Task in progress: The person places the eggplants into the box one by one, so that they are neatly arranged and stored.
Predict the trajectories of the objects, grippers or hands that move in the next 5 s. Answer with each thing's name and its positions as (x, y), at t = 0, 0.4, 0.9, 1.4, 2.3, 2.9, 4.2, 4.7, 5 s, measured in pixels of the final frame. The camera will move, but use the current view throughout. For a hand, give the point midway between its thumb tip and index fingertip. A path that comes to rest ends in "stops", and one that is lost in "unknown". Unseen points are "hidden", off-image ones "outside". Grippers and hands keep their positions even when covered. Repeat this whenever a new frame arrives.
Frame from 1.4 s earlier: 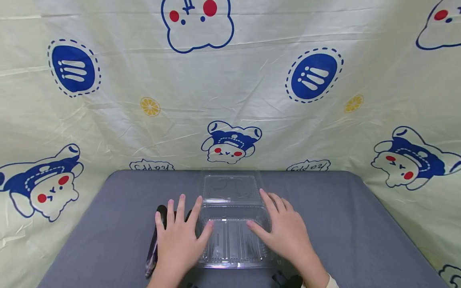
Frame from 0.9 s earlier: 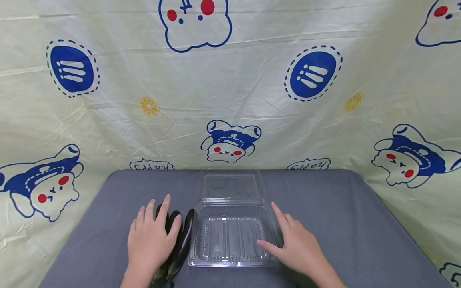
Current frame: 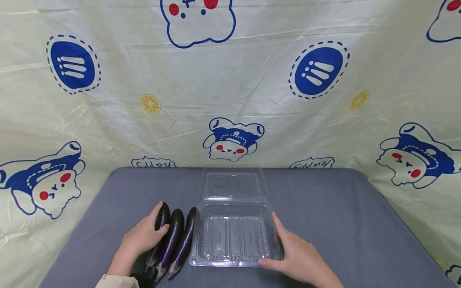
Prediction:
purple eggplant: (157, 235) (155, 231) (152, 228) (150, 227) (189, 209) (227, 214) (240, 222) stops
left hand: (175, 212) (176, 211) (176, 210) (174, 214) (215, 201) (251, 212) (258, 222) stops

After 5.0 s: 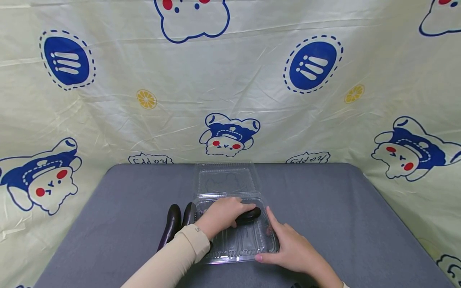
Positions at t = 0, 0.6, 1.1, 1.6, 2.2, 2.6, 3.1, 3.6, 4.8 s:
purple eggplant: (169, 231) (169, 231) (169, 231) (169, 231) (169, 231) (162, 239) (158, 239) (153, 233) (153, 220)
left hand: (253, 215) (248, 212) (222, 198) (189, 197) (185, 211) (184, 214) (185, 218) (184, 219) (194, 206)

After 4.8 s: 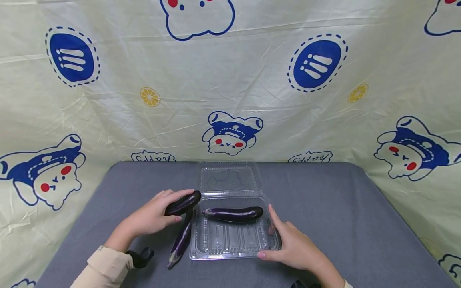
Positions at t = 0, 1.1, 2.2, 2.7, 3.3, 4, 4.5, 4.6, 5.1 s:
purple eggplant: (170, 210) (235, 221) stops
purple eggplant: (184, 234) (184, 234) (184, 234) (184, 234) (184, 234) (184, 234) (184, 234) (186, 230) (183, 225)
left hand: (197, 203) (256, 221) (254, 229) (254, 225) (249, 218) (198, 202) (196, 217) (198, 218) (203, 213)

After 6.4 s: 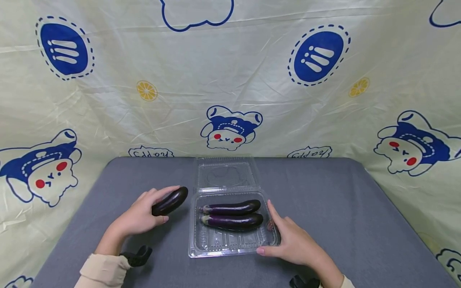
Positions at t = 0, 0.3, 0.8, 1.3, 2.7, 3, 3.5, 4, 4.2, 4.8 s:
purple eggplant: (158, 209) (180, 213) (219, 227) (232, 234) stops
left hand: (184, 202) (208, 209) (243, 226) (254, 234) (254, 236) (254, 236) (251, 237) (240, 230) (232, 226) (196, 191)
right hand: (270, 222) (270, 222) (270, 221) (270, 221) (269, 221) (269, 221) (270, 220) (269, 220) (269, 220) (280, 204)

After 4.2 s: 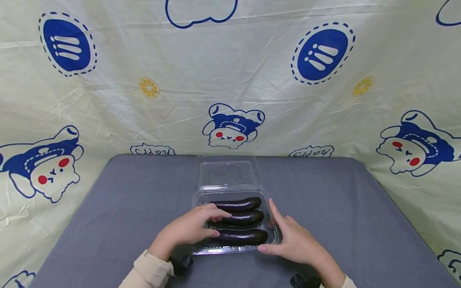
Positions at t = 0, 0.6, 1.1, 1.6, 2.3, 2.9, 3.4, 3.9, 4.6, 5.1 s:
left hand: (234, 224) (198, 189) (201, 185) (204, 180) (206, 176) (207, 171) (206, 165) (203, 162) (198, 170) (200, 179)
right hand: (271, 219) (282, 203) (279, 192) (274, 184) (268, 176) (269, 171) (273, 166) (278, 160) (281, 167) (286, 179)

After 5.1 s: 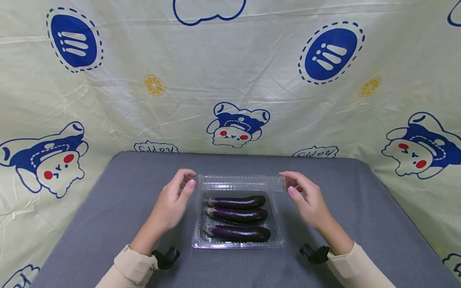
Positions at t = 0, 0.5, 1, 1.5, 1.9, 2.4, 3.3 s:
left hand: (205, 178) (211, 199) (210, 215) stops
right hand: (291, 180) (289, 202) (286, 213) (285, 218) (284, 216) stops

